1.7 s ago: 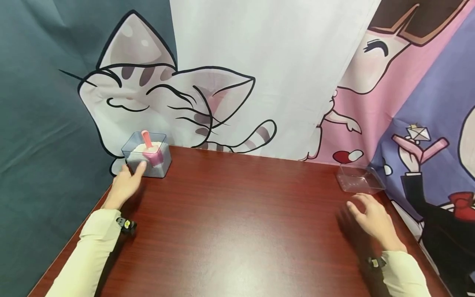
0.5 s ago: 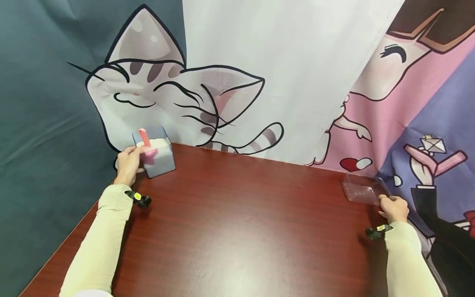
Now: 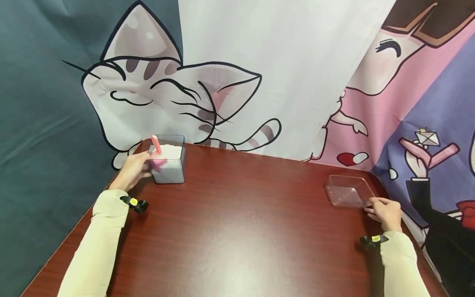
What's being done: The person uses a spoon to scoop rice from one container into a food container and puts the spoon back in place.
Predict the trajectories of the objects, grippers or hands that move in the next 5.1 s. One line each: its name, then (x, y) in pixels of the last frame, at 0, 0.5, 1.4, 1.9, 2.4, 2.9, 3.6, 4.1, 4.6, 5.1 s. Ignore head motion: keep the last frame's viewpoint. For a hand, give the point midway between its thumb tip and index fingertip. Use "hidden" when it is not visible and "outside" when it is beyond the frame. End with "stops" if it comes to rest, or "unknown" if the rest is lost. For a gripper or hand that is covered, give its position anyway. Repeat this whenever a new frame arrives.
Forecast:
gray translucent rice container: (168, 161) (188, 174) (219, 193) (221, 195) stops
clear plastic food container: (349, 192) (328, 199) (289, 208) (280, 210) (280, 211) (282, 212) (289, 213) stops
pink plastic scoop: (157, 153) (157, 153) (157, 153) (157, 153) (157, 153) (157, 153) (157, 153) (209, 194) (211, 192) (213, 192)
left hand: (152, 155) (172, 166) (205, 184) (206, 187) (206, 189) (206, 189) (209, 185) (207, 174) (206, 177) (205, 184)
right hand: (371, 200) (350, 211) (311, 223) (302, 224) (302, 225) (303, 226) (246, 189) (211, 181) (214, 172) (218, 171)

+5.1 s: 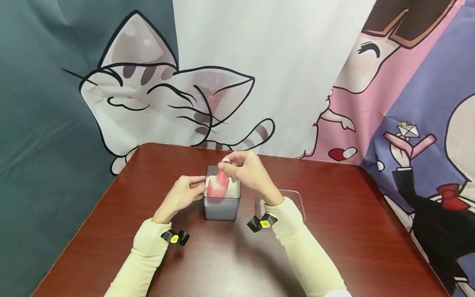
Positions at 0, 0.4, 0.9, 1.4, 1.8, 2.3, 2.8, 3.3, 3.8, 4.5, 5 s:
pink plastic scoop: (219, 184) (227, 178) (231, 173) (235, 177) (235, 180) (235, 181) (235, 182) (231, 180) (230, 178) (233, 176) (244, 173)
right hand: (219, 168) (226, 163) (237, 154) (243, 161) (245, 166) (248, 167) (253, 170) (254, 171) (255, 171) (259, 169) (272, 166)

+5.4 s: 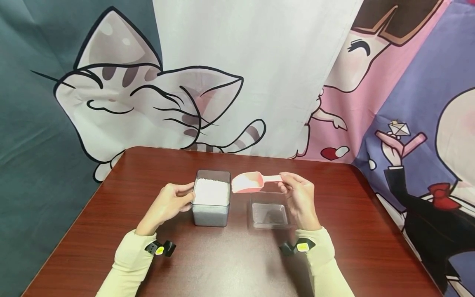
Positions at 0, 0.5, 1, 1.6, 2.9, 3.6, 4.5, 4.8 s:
pink plastic scoop: (252, 181) (272, 182) (285, 192) (286, 194) (285, 197) stops
right hand: (282, 174) (304, 175) (313, 182) (313, 183) (311, 183) (311, 183) (307, 182) (301, 184)

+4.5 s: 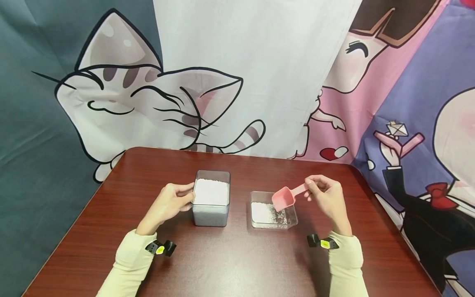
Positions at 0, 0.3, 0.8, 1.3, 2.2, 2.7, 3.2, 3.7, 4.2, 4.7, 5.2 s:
pink plastic scoop: (286, 197) (284, 198) (282, 198) (282, 194) (263, 181) (239, 179) (225, 181) (222, 183) (219, 186) (217, 189) (217, 189)
right hand: (306, 182) (300, 183) (299, 183) (303, 180) (292, 172) (267, 164) (244, 162) (235, 166) (232, 170) (227, 174) (231, 175)

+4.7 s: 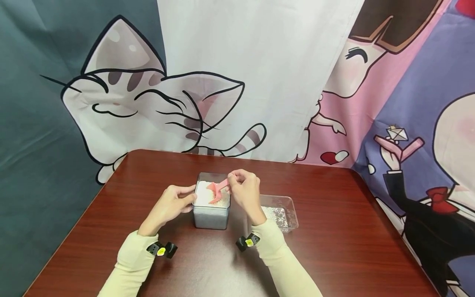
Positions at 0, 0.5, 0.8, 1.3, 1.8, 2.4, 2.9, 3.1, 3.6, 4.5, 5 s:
pink plastic scoop: (218, 191) (218, 191) (220, 192) (219, 192) (217, 190) (216, 190) (216, 189) (217, 188) (222, 184) (269, 182) (286, 187)
right hand: (228, 176) (232, 177) (235, 180) (238, 180) (242, 181) (242, 181) (243, 180) (244, 180) (250, 177) (302, 178) (317, 183)

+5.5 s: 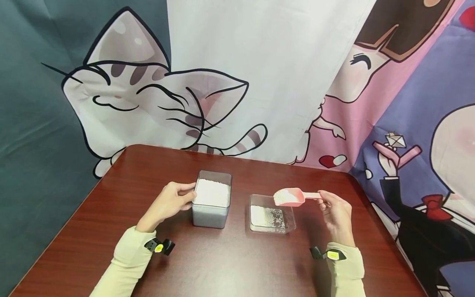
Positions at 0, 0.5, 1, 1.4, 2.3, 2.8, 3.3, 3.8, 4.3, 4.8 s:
pink plastic scoop: (292, 197) (288, 203) (288, 204) (286, 204) (283, 202) (266, 192) (236, 184) (224, 184) (220, 187) (221, 188)
right hand: (322, 191) (315, 193) (313, 193) (307, 191) (310, 192) (295, 183) (265, 172) (249, 169) (241, 170) (239, 170)

